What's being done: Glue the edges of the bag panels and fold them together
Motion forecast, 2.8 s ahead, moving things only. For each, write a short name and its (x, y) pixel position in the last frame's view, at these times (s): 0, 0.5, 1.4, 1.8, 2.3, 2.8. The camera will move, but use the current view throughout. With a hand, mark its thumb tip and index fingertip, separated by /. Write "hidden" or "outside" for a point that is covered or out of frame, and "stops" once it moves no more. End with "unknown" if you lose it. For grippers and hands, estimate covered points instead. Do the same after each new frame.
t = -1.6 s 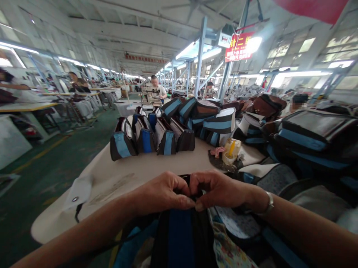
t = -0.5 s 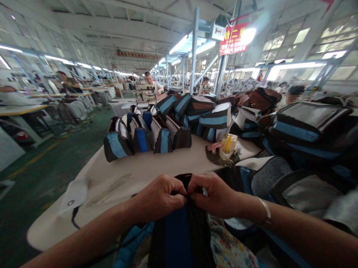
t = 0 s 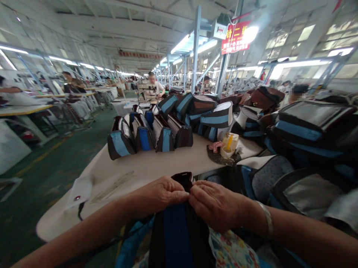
black bag with royal blue stripe: (178, 231) (180, 235) (180, 214) (207, 205) (197, 201) (194, 201)
left hand: (191, 196)/(177, 208) (186, 193)/(174, 210) (177, 161)/(173, 182) (203, 161)/(201, 167) (182, 159)/(182, 174) (188, 164)/(184, 177)
right hand: (200, 209)/(191, 209) (189, 201)/(200, 204) (204, 180)/(207, 182) (193, 177)/(198, 179) (218, 182)/(221, 196) (229, 207)/(235, 208)

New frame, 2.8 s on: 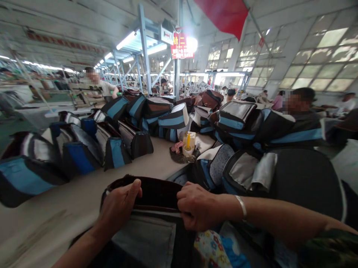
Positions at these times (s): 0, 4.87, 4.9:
black bag with light blue stripe and patterned panel: (173, 118) (169, 82) (165, 83)
left hand: (140, 182)/(138, 199) (121, 140)/(118, 133) (116, 132)/(112, 121)
right hand: (188, 214)/(193, 214) (198, 82)/(203, 91) (197, 84)/(201, 95)

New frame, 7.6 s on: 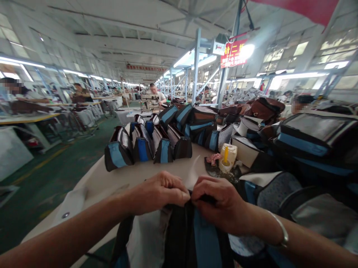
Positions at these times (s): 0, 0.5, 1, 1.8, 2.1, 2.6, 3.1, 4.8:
black bag with light blue stripe and patterned panel: (187, 234) (188, 246) (186, 236) outside outside outside outside (160, 220)
left hand: (188, 195)/(188, 207) (188, 218)/(183, 224) (176, 197)/(177, 202) (170, 242)/(165, 240) (168, 241)/(164, 240) (166, 239)/(166, 239) (167, 236)/(162, 241) (166, 250)/(149, 258)
right hand: (200, 203)/(194, 206) (207, 193)/(198, 202) (187, 197)/(195, 196) (175, 246)/(177, 228) (175, 244)/(177, 229) (174, 235)/(176, 228) (175, 233)/(176, 227) (177, 244)/(177, 242)

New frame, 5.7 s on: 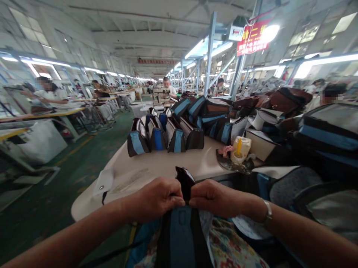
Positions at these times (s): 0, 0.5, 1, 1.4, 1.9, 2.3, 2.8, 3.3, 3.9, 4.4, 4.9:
black bag with light blue stripe and patterned panel: (183, 231) (172, 208) (188, 175) (180, 189) (178, 213) (188, 221) (192, 221) (193, 223) (200, 225) (212, 220) (193, 222)
left hand: (183, 203)/(178, 206) (205, 171)/(195, 183) (205, 164)/(188, 158) (190, 190)/(179, 188) (181, 207)/(184, 199) (194, 205)/(186, 201) (191, 202)/(188, 202) (190, 197)/(193, 204) (202, 203)/(194, 212) (197, 191)/(187, 198) (199, 194)/(191, 195)
right hand: (191, 206)/(205, 209) (176, 226)/(188, 225) (199, 155)/(192, 129) (211, 175)/(207, 177) (191, 199)/(193, 194) (196, 197)/(194, 192) (197, 198)/(197, 195) (202, 196)/(198, 195) (212, 187)/(207, 194) (208, 184)/(205, 191) (200, 196)/(196, 185)

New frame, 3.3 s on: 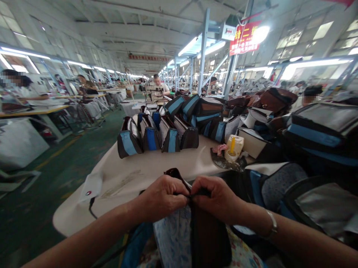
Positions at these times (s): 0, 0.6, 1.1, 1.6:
black bag with light blue stripe and patterned panel: (190, 231) (197, 233) (211, 227) (190, 231)
left hand: (186, 202)/(189, 210) (199, 209)/(190, 219) (193, 196)/(183, 204) (196, 200)/(187, 200)
right hand: (198, 199)/(194, 199) (209, 191)/(204, 198) (205, 189)/(202, 196) (197, 202)/(192, 189)

